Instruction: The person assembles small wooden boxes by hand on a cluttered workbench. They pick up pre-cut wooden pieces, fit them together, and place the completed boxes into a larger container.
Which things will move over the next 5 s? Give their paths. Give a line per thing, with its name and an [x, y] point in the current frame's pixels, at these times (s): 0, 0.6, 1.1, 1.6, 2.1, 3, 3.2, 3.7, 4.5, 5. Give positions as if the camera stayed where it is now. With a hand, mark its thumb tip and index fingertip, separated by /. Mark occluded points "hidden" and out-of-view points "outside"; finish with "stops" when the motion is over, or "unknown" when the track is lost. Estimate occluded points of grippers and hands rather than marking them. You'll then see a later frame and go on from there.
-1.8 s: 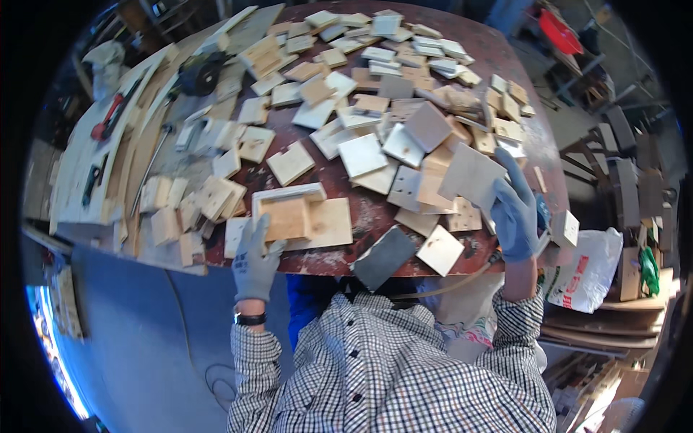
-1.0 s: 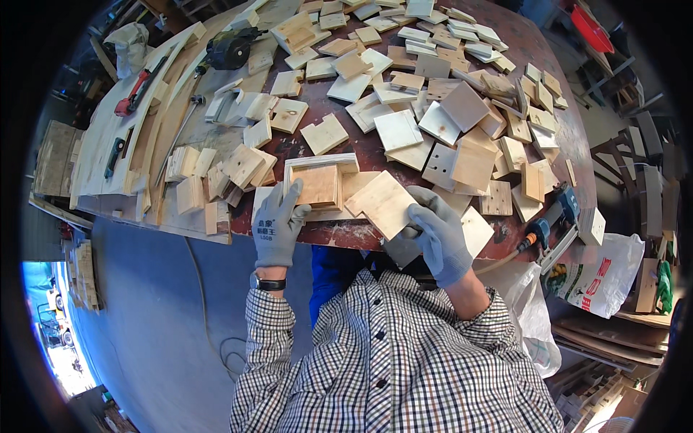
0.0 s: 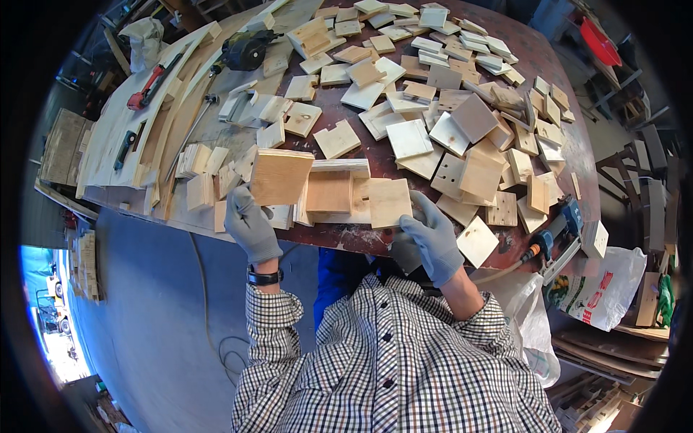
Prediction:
light square wood piece: [390, 202] [338, 188] [330, 188] [329, 189] [329, 189] hidden hidden hidden [328, 187] [328, 187]
orange-brown plywood square: [280, 176] [281, 199] [282, 196] [283, 200] [284, 198] [330, 182] [328, 183] [329, 182] [313, 163] [424, 233]
left hand: [243, 188]/[258, 189] [257, 207]/[274, 192] [256, 206]/[275, 192] [254, 210]/[272, 196] [253, 208]/[272, 194] [329, 207]/[317, 187] [331, 204]/[314, 169] [338, 205]/[318, 161] [302, 188]/[300, 154] [376, 255]/[362, 215]
right hand: [402, 219]/[406, 194] [341, 211]/[360, 178] [339, 216]/[362, 182] [336, 211]/[352, 181] [335, 211]/[354, 185] [351, 191]/[349, 180] [344, 205]/[355, 182] [337, 203]/[349, 195] [385, 218]/[390, 197] [448, 234]/[443, 213]

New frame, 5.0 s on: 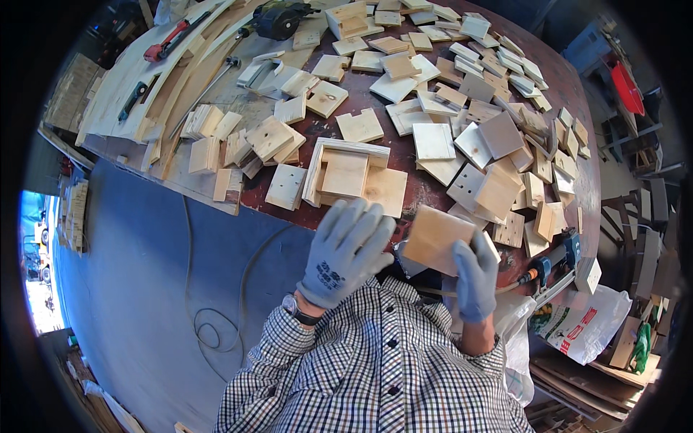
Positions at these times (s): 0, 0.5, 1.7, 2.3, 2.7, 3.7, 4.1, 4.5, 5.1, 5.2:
orange-brown plywood square: [439, 239] [511, 249] [505, 248] stops
small pale wood block: [558, 216] [558, 216] [558, 216] [558, 216] [558, 216] [558, 218] [554, 191] [573, 196] [566, 199] [566, 199]
left hand: [384, 252]/[379, 209] [334, 199]/[322, 161] [326, 196]/[311, 161] [332, 200]/[335, 160] [332, 183]/[329, 155] [334, 201]/[338, 160] [335, 192]/[337, 160] [348, 204]/[341, 172] [344, 207]/[336, 174] [343, 206]/[335, 174]
right hand: [461, 244]/[457, 222] [521, 257]/[522, 248] [509, 255]/[530, 253] [538, 254]/[555, 248] [530, 255]/[545, 248] [570, 224]/[578, 209] [563, 190]/[564, 177] [576, 204]/[577, 197] [471, 213]/[513, 193] [472, 216]/[516, 197]

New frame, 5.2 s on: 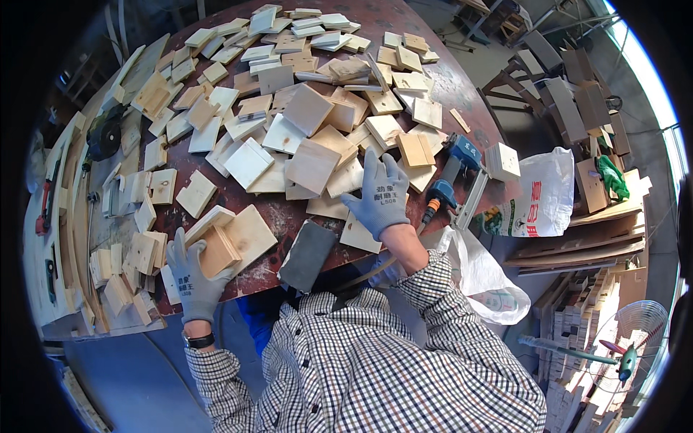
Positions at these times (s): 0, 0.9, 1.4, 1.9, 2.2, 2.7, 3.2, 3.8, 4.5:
pale wood square with dark holes: [299, 186] [278, 230] [208, 253] [213, 249] [211, 251] [208, 249] [204, 251] [257, 197] [267, 193]
left hand: [227, 267]/[202, 247] [228, 271]/[172, 245] [229, 271]/[184, 245] [219, 278]/[184, 246] [218, 278]/[182, 246] [221, 271]/[180, 245] [212, 278]/[177, 248] [215, 272]/[179, 246] [220, 275]/[186, 247]
right hand: [339, 196]/[369, 150] [307, 256]/[287, 199] [238, 265]/[216, 235] [241, 265]/[236, 235] [244, 263]/[237, 235] [240, 255]/[231, 232] [229, 259]/[212, 242] [270, 209]/[280, 200] [350, 208]/[354, 175]

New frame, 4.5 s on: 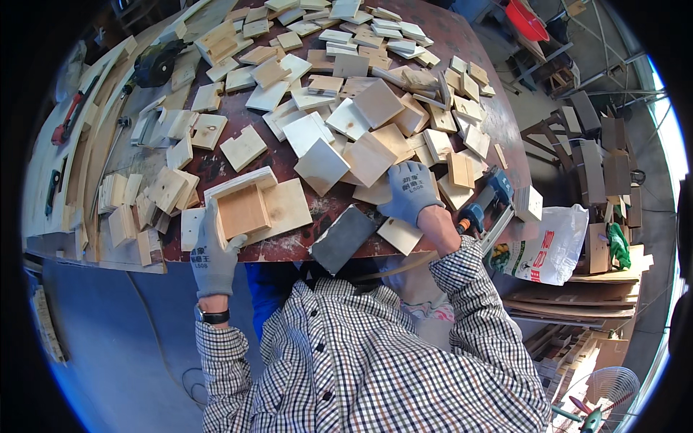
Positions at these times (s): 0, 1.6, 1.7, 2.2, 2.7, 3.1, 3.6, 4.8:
cream wood square: [375, 189] [364, 169] [380, 169] [389, 186] stops
white wood square: [400, 234] [400, 234] [400, 234] [400, 234] [415, 219] [302, 208] [243, 215] [401, 236]
left hand: [241, 238]/[214, 200] [238, 240]/[222, 216] [238, 240]/[222, 217] [235, 240]/[220, 217] [235, 241]/[220, 217] [246, 237]/[208, 205] [253, 237]/[208, 205] [234, 239]/[197, 207]
right hand: [386, 207]/[398, 177] [381, 185]/[389, 179] [395, 186]/[400, 180] [399, 230]/[411, 206] [434, 232]/[431, 220] [331, 209]/[320, 207] [261, 240]/[271, 200] [403, 261]/[414, 242]

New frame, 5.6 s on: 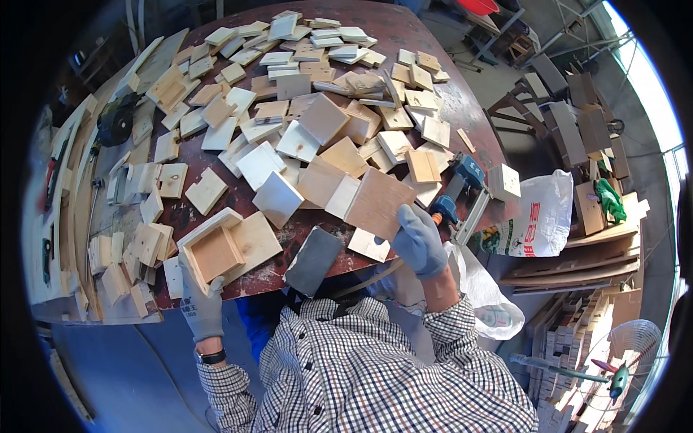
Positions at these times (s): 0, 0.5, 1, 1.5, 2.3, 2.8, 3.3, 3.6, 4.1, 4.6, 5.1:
orange-brown plywood square: [379, 205] [214, 261] [216, 253] [216, 252] [221, 239] [217, 250] [215, 252] [207, 255] stops
grainy wood square with four holes: [385, 192] [385, 192] [385, 192] [385, 192] [385, 192] [385, 192] [385, 192] [385, 192] [385, 192] [404, 183] [230, 236]
left hand: [218, 281]/[181, 256] [225, 277]/[187, 252] [232, 277]/[185, 251] [229, 275]/[185, 254] [223, 277]/[184, 252] [228, 274]/[184, 252] [223, 278]/[185, 254] [214, 278]/[193, 254] [213, 278]/[189, 257] [216, 278]/[191, 255] [225, 272]/[183, 254]
right hand: [404, 205]/[381, 204] [247, 262]/[217, 263] [239, 270]/[229, 232] [248, 272]/[249, 228] [241, 248]/[247, 252] [233, 255]/[247, 247] [236, 271]/[235, 231] [242, 269]/[243, 236] [375, 215]/[402, 200] [418, 194]/[414, 185] [249, 238]/[253, 213]

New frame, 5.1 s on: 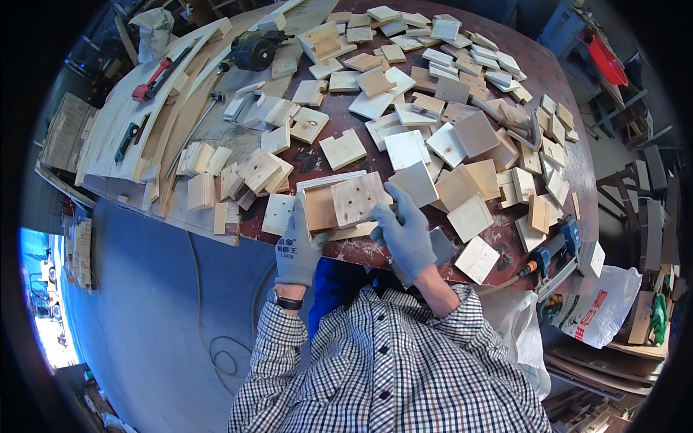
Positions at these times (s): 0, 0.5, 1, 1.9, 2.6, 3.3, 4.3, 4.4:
grainy wood square with four holes: [360, 199] [330, 202] [328, 202] [327, 199] [320, 199] [322, 199] stops
left hand: [332, 229]/[298, 195] [331, 231]/[305, 195] [334, 229]/[300, 193] [324, 229]/[312, 196] [313, 227]/[308, 194] [320, 223]/[307, 193] [327, 230]/[317, 190] [324, 230]/[316, 190]
right hand: [379, 209]/[387, 188] [342, 237]/[358, 196] [342, 232]/[357, 189] [341, 242]/[351, 211] [336, 242]/[340, 215] [347, 222]/[348, 207] [348, 229]/[355, 210] [348, 229]/[355, 209]

